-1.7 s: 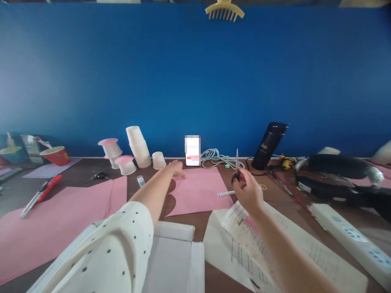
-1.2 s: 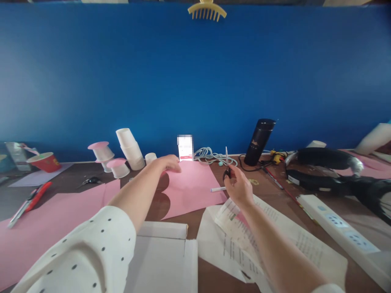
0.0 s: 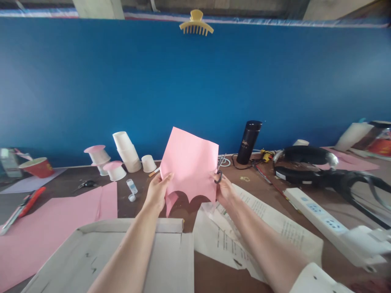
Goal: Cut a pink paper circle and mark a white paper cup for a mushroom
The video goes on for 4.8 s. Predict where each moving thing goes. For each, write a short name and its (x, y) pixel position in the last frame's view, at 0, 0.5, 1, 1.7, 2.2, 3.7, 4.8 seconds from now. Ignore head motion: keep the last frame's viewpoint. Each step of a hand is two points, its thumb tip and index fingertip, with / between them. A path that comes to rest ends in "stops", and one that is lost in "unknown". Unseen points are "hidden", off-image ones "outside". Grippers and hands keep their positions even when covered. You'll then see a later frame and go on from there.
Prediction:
pink paper sheet with scalloped cutouts: (190, 165) (193, 172) (195, 182) (190, 175) (173, 166) stops
black-handled scissors: (218, 173) (220, 171) (220, 169) (209, 174) (192, 187) stops
left hand: (174, 174)/(174, 170) (177, 178)/(165, 169) (205, 208)/(203, 205) (179, 176)/(190, 178) (168, 190)/(164, 175) (170, 185)/(168, 175) (168, 178)/(173, 175)
right hand: (211, 173)/(210, 171) (211, 173)/(214, 171) (211, 172)/(213, 171) (204, 176)/(202, 172) (190, 189)/(186, 189) (187, 191)/(186, 191) (186, 192)/(186, 188)

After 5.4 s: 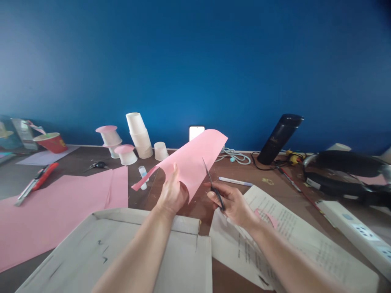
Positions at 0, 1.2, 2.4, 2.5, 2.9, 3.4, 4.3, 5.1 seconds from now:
pink paper sheet with scalloped cutouts: hidden (192, 163) (196, 167) (196, 167) (197, 166) (196, 168) (199, 171) (200, 175)
black-handled scissors: (211, 184) (210, 187) (211, 186) (211, 186) (211, 186) (210, 189) (213, 192) (213, 194)
right hand: (208, 192)/(203, 187) (207, 194)/(203, 190) (209, 195)/(204, 191) (209, 196)/(204, 192) (209, 196)/(204, 192) (209, 199)/(204, 193) (210, 202)/(206, 197) (210, 203)/(205, 199)

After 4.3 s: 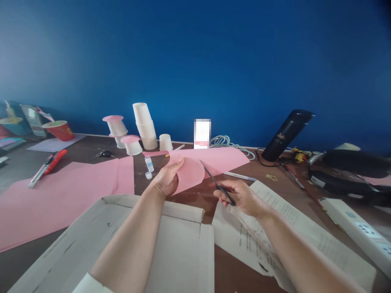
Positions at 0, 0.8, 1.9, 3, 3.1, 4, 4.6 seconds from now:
left hand: (184, 158)/(189, 158) (186, 161)/(190, 161) (186, 160)/(191, 160) (199, 162)/(196, 163) (199, 163)/(193, 163) (198, 164)/(193, 164) (198, 165)/(193, 169)
right hand: (215, 192)/(210, 189) (214, 194)/(209, 191) (215, 193)/(211, 193) (209, 187)/(203, 183) (208, 188)/(203, 188) (209, 185)/(206, 190) (208, 186)/(205, 191)

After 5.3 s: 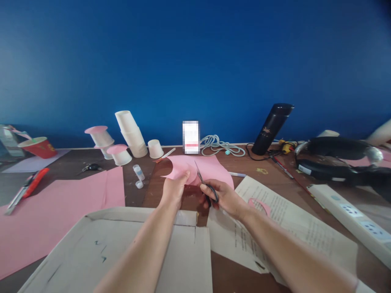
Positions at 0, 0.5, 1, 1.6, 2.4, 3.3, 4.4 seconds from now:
pink paper sheet with scalloped cutouts: hidden hidden hidden (200, 166) (201, 167) (197, 173) (195, 175)
right hand: (201, 185)/(200, 192) (201, 184)/(201, 194) (201, 185)/(200, 192) (201, 186)/(199, 191) (201, 187)/(201, 192) (199, 197)/(196, 193) (203, 196)/(202, 198)

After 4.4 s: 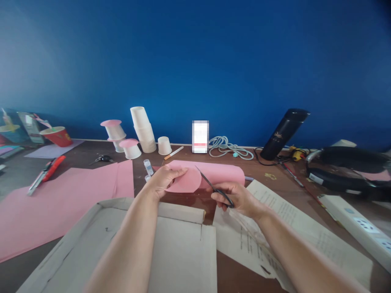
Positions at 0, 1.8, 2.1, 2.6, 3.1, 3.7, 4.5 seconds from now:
right hand: (212, 195)/(210, 197) (212, 194)/(208, 193) (212, 196)/(209, 197) (213, 195)/(215, 201) (212, 196)/(212, 199) (214, 200)/(219, 205) (213, 199)/(218, 205)

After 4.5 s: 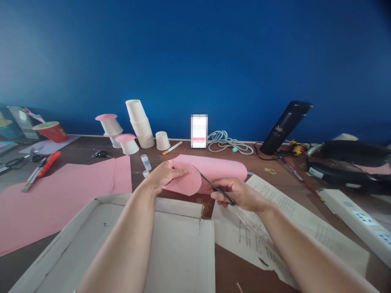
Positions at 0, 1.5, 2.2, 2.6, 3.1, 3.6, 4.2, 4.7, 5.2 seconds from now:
pink paper sheet with scalloped cutouts: (205, 171) (207, 171) (207, 172) (206, 173) (223, 156) (222, 155) (211, 161) (210, 160) (208, 161)
black-handled scissors: (214, 186) (214, 187) (214, 187) (214, 187) (222, 170) (216, 176) (213, 177) (215, 178) (214, 181)
left hand: (189, 171)/(190, 171) (190, 173)/(190, 172) (191, 175)/(191, 173) (189, 173)/(190, 172) (178, 150)/(198, 149) (203, 159)/(203, 156) (198, 161)/(197, 158) (198, 161)/(198, 156) (196, 160)/(194, 159)
right hand: (212, 194)/(216, 200) (213, 197)/(214, 201) (213, 196)/(216, 200) (214, 196)/(212, 199) (216, 175)/(211, 170) (210, 182)/(207, 173) (211, 185)/(205, 179) (211, 186)/(206, 179) (211, 188)/(211, 180)

